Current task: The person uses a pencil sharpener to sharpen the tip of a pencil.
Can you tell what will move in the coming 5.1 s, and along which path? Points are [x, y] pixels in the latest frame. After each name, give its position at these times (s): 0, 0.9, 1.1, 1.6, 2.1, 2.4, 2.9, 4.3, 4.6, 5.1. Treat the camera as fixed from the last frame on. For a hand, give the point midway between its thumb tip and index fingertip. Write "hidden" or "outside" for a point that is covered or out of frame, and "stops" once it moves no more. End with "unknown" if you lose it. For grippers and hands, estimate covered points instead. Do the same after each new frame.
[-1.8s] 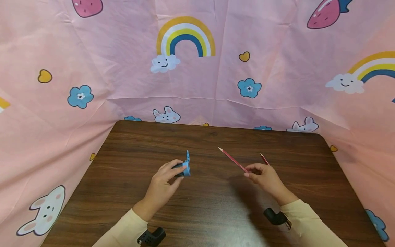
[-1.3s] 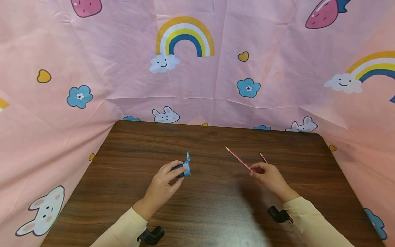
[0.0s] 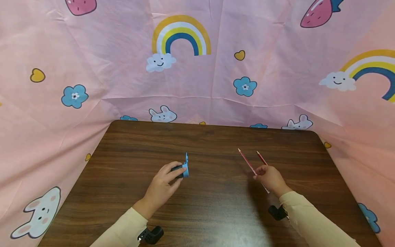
right hand: [249, 176] [252, 180] [252, 181] [252, 182] [252, 182] [255, 174] [259, 169] [267, 174] [267, 173] [269, 177]

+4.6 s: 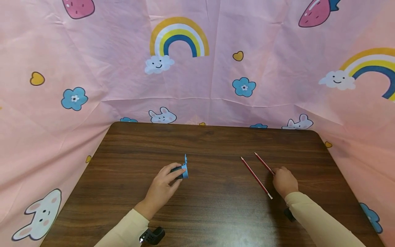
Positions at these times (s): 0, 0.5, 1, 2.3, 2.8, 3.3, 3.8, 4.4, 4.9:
blue pencil sharpener with flip lid: [182, 172] [182, 172] [181, 170] [177, 164] [179, 166] [181, 169] [184, 170] [187, 173] [187, 174]
red striped pencil: [272, 171] [273, 171] [274, 168] [252, 159] [235, 166] [227, 169] [219, 170] [212, 171] [212, 172]
left hand: [178, 176] [178, 176] [177, 175] [172, 168] [174, 170] [177, 172] [179, 174] [182, 176] [182, 178]
right hand: [268, 174] [269, 177] [268, 172] [249, 163] [235, 167] [227, 170] [220, 169] [214, 171] [213, 172]

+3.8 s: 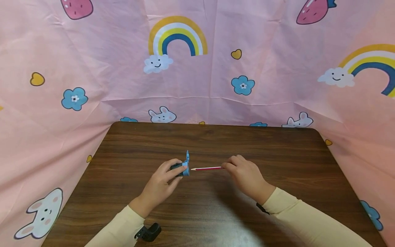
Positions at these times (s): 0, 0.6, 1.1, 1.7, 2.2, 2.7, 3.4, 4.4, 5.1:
blue pencil sharpener with flip lid: [183, 169] [186, 172] [186, 172] [185, 171] [186, 177] [183, 173] [187, 176] [183, 175] [182, 170]
red striped pencil: [218, 168] [212, 170] [211, 171] [210, 169] [211, 179] [209, 170] [212, 179] [209, 176] [207, 169]
left hand: [178, 173] [182, 175] [182, 176] [180, 175] [181, 181] [179, 176] [180, 180] [178, 178] [178, 174]
right hand: [219, 167] [213, 169] [212, 170] [214, 166] [215, 183] [215, 167] [218, 185] [215, 179] [214, 167]

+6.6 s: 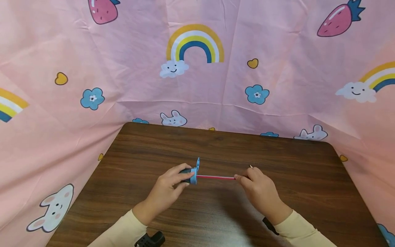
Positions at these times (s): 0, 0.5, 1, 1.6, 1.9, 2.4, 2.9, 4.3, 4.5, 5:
blue pencil sharpener with flip lid: [191, 176] [193, 178] [194, 176] [196, 174] [196, 173] [201, 177] [200, 173] [202, 174] [202, 175] [203, 172]
red striped pencil: [217, 178] [219, 182] [219, 179] [221, 174] [221, 174] [225, 185] [225, 175] [227, 177] [227, 183] [228, 175]
left hand: [185, 179] [189, 181] [189, 179] [191, 177] [190, 175] [195, 180] [196, 175] [196, 175] [197, 178] [198, 174]
right hand: [229, 177] [229, 188] [229, 178] [227, 177] [232, 171] [231, 193] [236, 173] [239, 176] [234, 191] [235, 177]

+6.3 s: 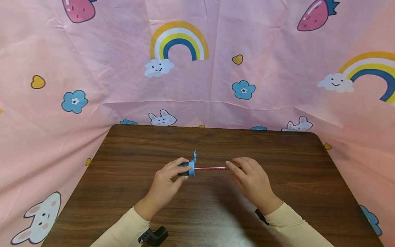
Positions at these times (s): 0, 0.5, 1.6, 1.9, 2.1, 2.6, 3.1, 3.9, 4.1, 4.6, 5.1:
blue pencil sharpener with flip lid: [189, 169] [189, 172] [191, 172] [193, 177] [194, 176] [192, 172] [194, 177] [191, 173] stops
red striped pencil: [214, 168] [214, 175] [216, 173] [217, 182] [218, 178] [217, 173] [218, 182] [216, 174] stops
left hand: [184, 172] [184, 176] [186, 175] [187, 180] [188, 180] [187, 175] [188, 180] [186, 177] stops
right hand: [221, 166] [220, 179] [220, 174] [223, 187] [220, 182] [224, 171] [222, 187] [222, 172] [221, 175] [219, 179] [220, 174]

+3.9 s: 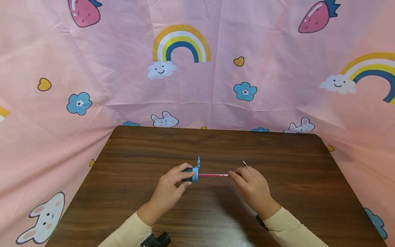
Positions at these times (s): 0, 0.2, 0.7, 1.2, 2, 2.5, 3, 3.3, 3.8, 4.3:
right hand: [224, 173] [222, 176] [220, 180] [221, 175] [225, 169] [223, 186] [222, 178] [222, 173] [222, 188] [223, 183]

